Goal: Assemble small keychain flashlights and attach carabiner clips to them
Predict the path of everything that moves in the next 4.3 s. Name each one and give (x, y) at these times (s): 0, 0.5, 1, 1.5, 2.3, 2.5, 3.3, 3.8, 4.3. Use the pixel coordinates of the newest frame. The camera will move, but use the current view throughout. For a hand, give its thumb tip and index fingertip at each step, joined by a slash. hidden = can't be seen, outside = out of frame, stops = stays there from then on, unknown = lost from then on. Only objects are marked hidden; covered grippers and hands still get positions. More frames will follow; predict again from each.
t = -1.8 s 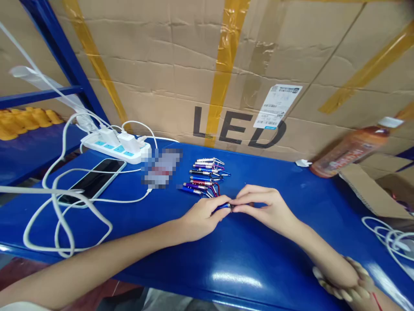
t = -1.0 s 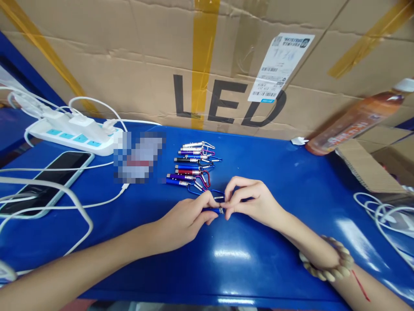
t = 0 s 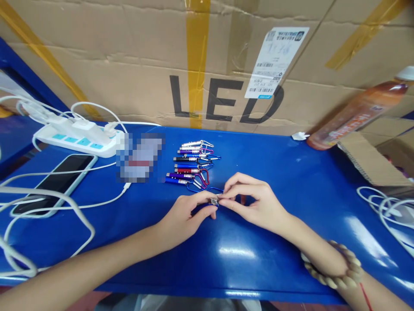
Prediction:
blue keychain flashlight body: (208, 203) (208, 206) (210, 216) (211, 214) (216, 209) (212, 202) (213, 211) (211, 206) (209, 201)
small silver end cap: (215, 201) (214, 206) (219, 215) (219, 210) (223, 206) (220, 199) (221, 212) (218, 205) (216, 200)
left hand: (215, 204)/(219, 213) (213, 206)/(217, 218) (217, 216)/(217, 232) (220, 216)/(225, 222) (213, 211)/(233, 201) (212, 203)/(223, 198) (211, 210)/(220, 213) (209, 205)/(221, 203) (207, 201)/(217, 197)
right hand: (222, 201)/(221, 202) (219, 207)/(210, 203) (220, 215)/(210, 213) (221, 211)/(222, 211) (220, 207)/(224, 206) (219, 201)/(222, 198) (223, 211)/(223, 219) (214, 209)/(229, 215) (221, 204)/(218, 204)

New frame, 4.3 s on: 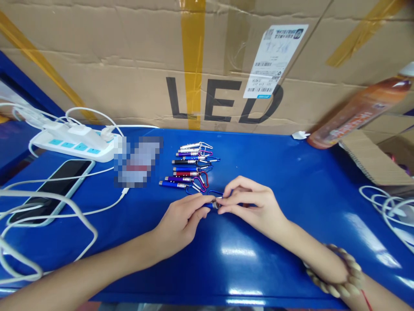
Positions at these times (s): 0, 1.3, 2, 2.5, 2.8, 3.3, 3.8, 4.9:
blue keychain flashlight body: (209, 206) (212, 211) (212, 211) (211, 216) (209, 214) (214, 212) (209, 208) (212, 207)
small silver end cap: (215, 206) (219, 209) (221, 215) (221, 216) (217, 214) (214, 212) (212, 210) (217, 207)
left hand: (206, 205)/(217, 201) (210, 209)/(225, 204) (211, 211)/(219, 220) (210, 214)/(214, 221) (213, 213)/(219, 211) (213, 212)/(224, 213) (206, 209)/(220, 207) (211, 206)/(216, 206)
right hand: (221, 209)/(218, 209) (214, 209)/(230, 216) (227, 216)/(224, 219) (218, 220)/(227, 223) (214, 211)/(232, 222) (216, 207)/(226, 226) (220, 215)/(210, 215) (217, 208)/(223, 218)

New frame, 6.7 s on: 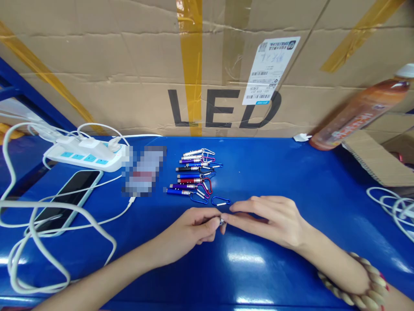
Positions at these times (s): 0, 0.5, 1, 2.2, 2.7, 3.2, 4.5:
blue keychain flashlight body: (213, 220) (217, 231) (217, 220) (214, 214) (217, 216) (218, 218) (217, 225)
small silver end cap: (222, 220) (226, 232) (230, 242) (232, 207) (228, 208) (225, 215) (228, 224)
left hand: (227, 217)/(223, 235) (231, 229)/(228, 253) (225, 211)/(224, 238) (218, 217)/(226, 209) (219, 217)/(227, 213) (217, 220)/(231, 217) (214, 223)/(220, 233)
right hand: (236, 216)/(226, 214) (236, 227)/(239, 233) (236, 217)/(230, 219) (231, 203)/(229, 204) (231, 207)/(226, 204) (227, 218)/(227, 221) (226, 224)/(232, 236)

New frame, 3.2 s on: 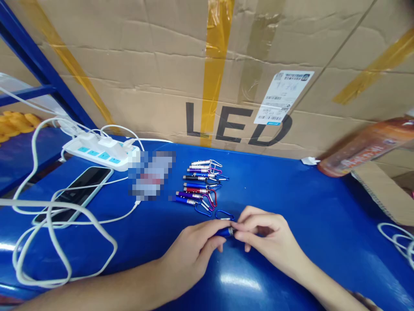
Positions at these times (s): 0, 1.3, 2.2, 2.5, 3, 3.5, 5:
blue keychain flashlight body: (223, 232) (221, 240) (215, 229) (222, 242) (225, 243) (223, 243) (223, 236)
small silver end cap: (231, 231) (233, 241) (230, 229) (235, 244) (234, 243) (233, 245) (231, 235)
left hand: (222, 235)/(236, 233) (218, 237)/(224, 249) (218, 230)/(223, 230) (223, 240)/(229, 250) (222, 241)/(239, 241) (229, 243)/(228, 263) (222, 236)/(235, 227)
right hand: (232, 234)/(233, 238) (231, 241)/(237, 255) (227, 239)/(236, 238) (230, 257)/(239, 248) (225, 248)/(245, 242) (242, 249)/(235, 248) (227, 243)/(240, 249)

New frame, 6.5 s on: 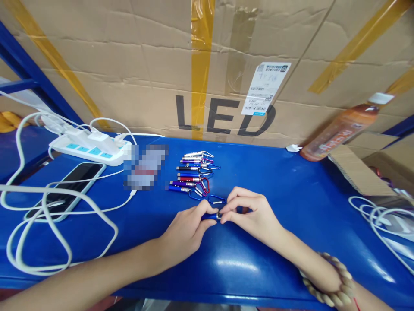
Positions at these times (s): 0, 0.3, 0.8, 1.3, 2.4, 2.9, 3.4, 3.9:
small silver end cap: (219, 215) (217, 214) (218, 212) (216, 207) (219, 213) (221, 209) (221, 214) (217, 212)
left hand: (209, 216)/(215, 220) (209, 214)/(213, 221) (210, 213)/(213, 223) (210, 211)/(220, 205) (211, 213)/(224, 211) (209, 209)/(220, 213) (210, 216)/(220, 219) (212, 216)/(219, 214)
right hand: (216, 216)/(220, 216) (212, 217)/(227, 224) (212, 216)/(228, 224) (212, 210)/(227, 215) (215, 222)/(223, 216) (219, 212)/(225, 216) (218, 213)/(224, 224) (213, 212)/(230, 221)

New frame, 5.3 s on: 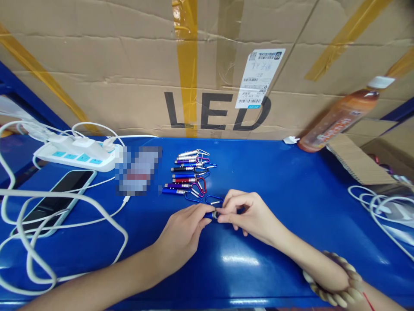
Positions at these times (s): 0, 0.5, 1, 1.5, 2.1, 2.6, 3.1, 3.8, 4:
blue keychain flashlight body: (209, 215) (207, 219) (208, 220) (208, 215) (206, 215) (209, 224) (210, 225) (211, 220) (214, 225)
small silver end cap: (215, 215) (215, 216) (213, 216) (214, 212) (214, 213) (217, 223) (216, 222) (218, 219) (221, 225)
left hand: (206, 216)/(217, 215) (205, 219)/(208, 226) (210, 217)/(210, 224) (212, 214)/(216, 212) (208, 215)/(217, 212) (210, 224)/(213, 230) (210, 222)/(213, 226) (215, 219)/(214, 221) (217, 224)/(227, 215)
right hand: (213, 221)/(222, 222) (208, 225)/(224, 223) (208, 224)/(224, 225) (209, 216)/(224, 220) (217, 218)/(214, 214) (216, 223)/(218, 231) (210, 231)/(228, 229) (216, 228)/(225, 224) (219, 236)/(229, 228)

